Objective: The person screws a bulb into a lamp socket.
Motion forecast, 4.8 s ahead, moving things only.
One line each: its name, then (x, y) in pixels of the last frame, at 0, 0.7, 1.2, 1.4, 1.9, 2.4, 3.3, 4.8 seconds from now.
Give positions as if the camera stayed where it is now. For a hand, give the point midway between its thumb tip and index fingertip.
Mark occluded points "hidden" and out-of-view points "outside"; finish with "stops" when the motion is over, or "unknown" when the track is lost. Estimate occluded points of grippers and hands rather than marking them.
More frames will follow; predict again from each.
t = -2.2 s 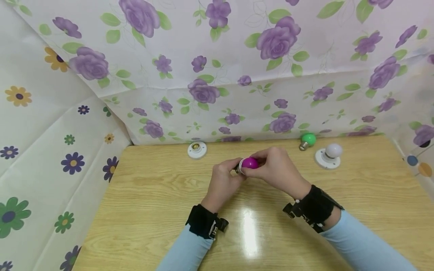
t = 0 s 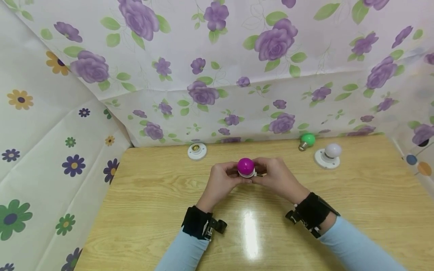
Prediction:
magenta light bulb: (245, 166) (280, 157) (301, 156) (305, 158) stops
white plug-in lamp socket: (247, 175) (283, 166) (302, 165) (306, 167) (308, 165) (307, 165) (305, 168) (305, 168)
round white lamp socket: (197, 151) (197, 151) (197, 151) (197, 151) (197, 151) (197, 151) (197, 151) (217, 160)
left hand: (246, 172) (225, 160) (221, 161) (220, 161) (221, 162) (203, 151) (194, 148) (216, 162)
right hand: (244, 172) (277, 164) (297, 163) (300, 164) (301, 165) (306, 158) (257, 159) (264, 149)

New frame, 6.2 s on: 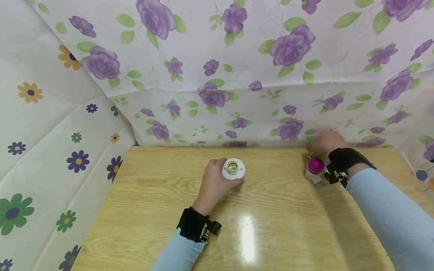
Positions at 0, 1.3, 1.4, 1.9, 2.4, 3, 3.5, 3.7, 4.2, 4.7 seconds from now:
round white lamp socket: (233, 169) (234, 170) (234, 170) (236, 170) (243, 173) (248, 176) (248, 179) stops
green light bulb: hidden (304, 138) (298, 141) (287, 140) (279, 143) (262, 161) (254, 170) stops
left hand: (232, 169) (233, 170) (233, 170) (236, 170) (241, 173) (248, 176) (250, 176) stops
right hand: (308, 149) (297, 148) (294, 145) (278, 141) (271, 144) (257, 163) (251, 172) stops

